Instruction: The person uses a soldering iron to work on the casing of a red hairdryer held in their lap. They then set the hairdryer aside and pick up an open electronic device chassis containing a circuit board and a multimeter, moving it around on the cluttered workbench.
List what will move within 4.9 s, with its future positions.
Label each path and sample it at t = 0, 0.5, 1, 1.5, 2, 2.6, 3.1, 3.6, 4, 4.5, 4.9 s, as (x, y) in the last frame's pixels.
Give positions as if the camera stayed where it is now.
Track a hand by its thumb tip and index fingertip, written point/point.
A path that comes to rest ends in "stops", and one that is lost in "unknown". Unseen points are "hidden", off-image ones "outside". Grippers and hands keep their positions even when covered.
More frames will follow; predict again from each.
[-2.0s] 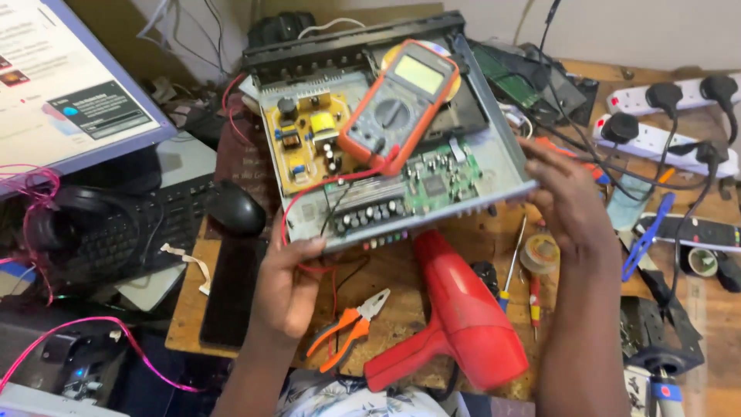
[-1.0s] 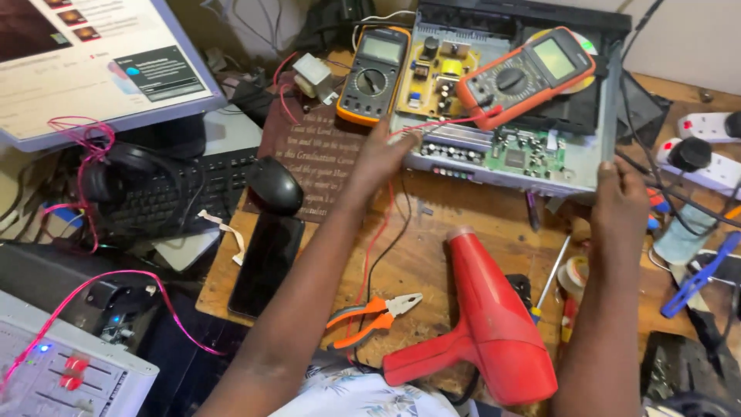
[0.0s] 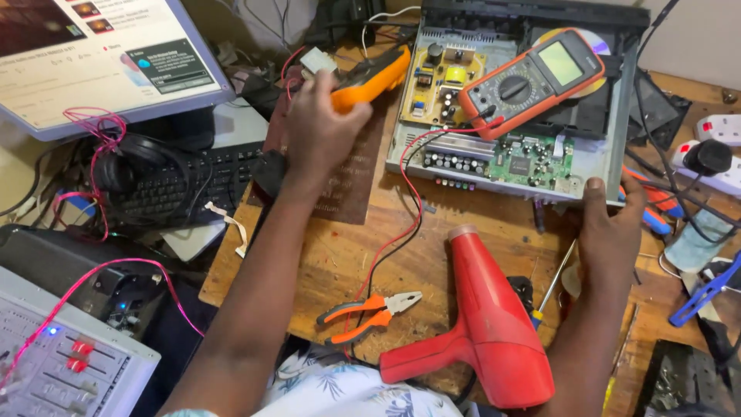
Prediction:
orange and black multimeter: (370, 81) (357, 164) (356, 170) (357, 179) stops
small thin piece of wire: hidden hidden hidden hidden hidden hidden (459, 133) (513, 203) (520, 219) (511, 219) (510, 225)
left hand: (359, 111)/(344, 99) (359, 220)/(350, 206) (369, 225)/(359, 187) (369, 156)/(362, 149) (394, 54)/(415, 48) (405, 50)/(406, 59) (442, 140)/(448, 130) (500, 198)/(498, 165) (519, 219)/(516, 193) (508, 226)/(507, 199) (506, 231)/(504, 212)
right hand: (599, 181)/(619, 178) (598, 184)/(618, 180) (611, 196)/(624, 177) (613, 200)/(619, 183) (616, 197)/(621, 183) (617, 194)/(623, 185) (617, 192)/(625, 184) (553, 202)/(554, 195) (519, 218)/(526, 215) (521, 217)/(525, 215) (517, 218)/(517, 218)

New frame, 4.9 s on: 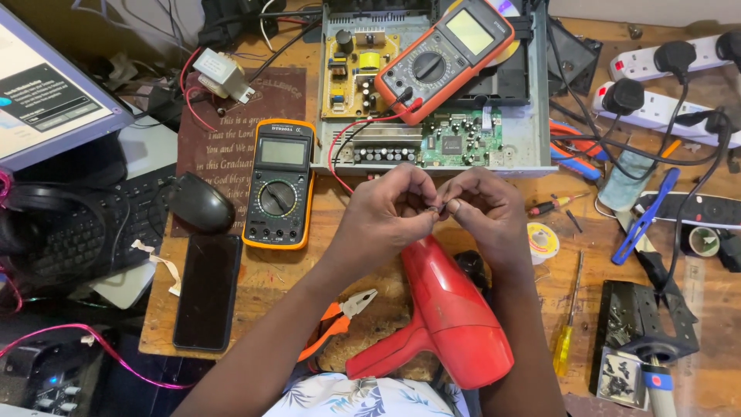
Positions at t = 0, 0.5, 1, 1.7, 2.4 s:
small thin piece of wire: (441, 210) (443, 215) (427, 217) (432, 222) (440, 204)
left hand: (437, 217)/(432, 198) (439, 221)/(430, 202) (426, 216)/(417, 194) (431, 230)/(430, 221) (442, 212)/(432, 202)
right hand: (446, 201)/(447, 201) (449, 205)/(450, 205) (438, 218)/(441, 204) (430, 222)/(436, 229) (440, 207)/(442, 201)

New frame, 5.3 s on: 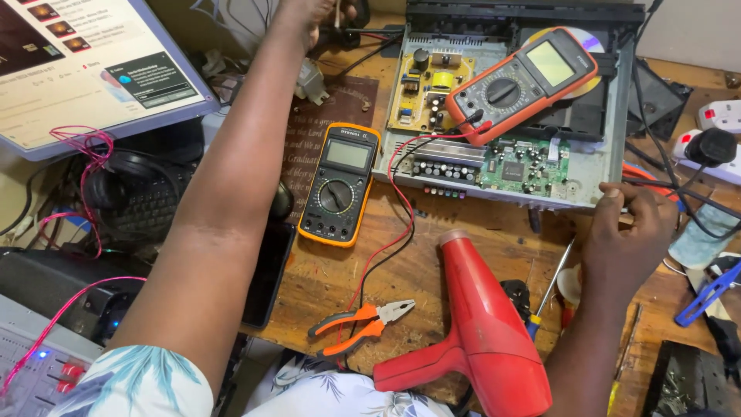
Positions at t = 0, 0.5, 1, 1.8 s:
white cable: hidden (393, 14) (399, 19) (396, 30)

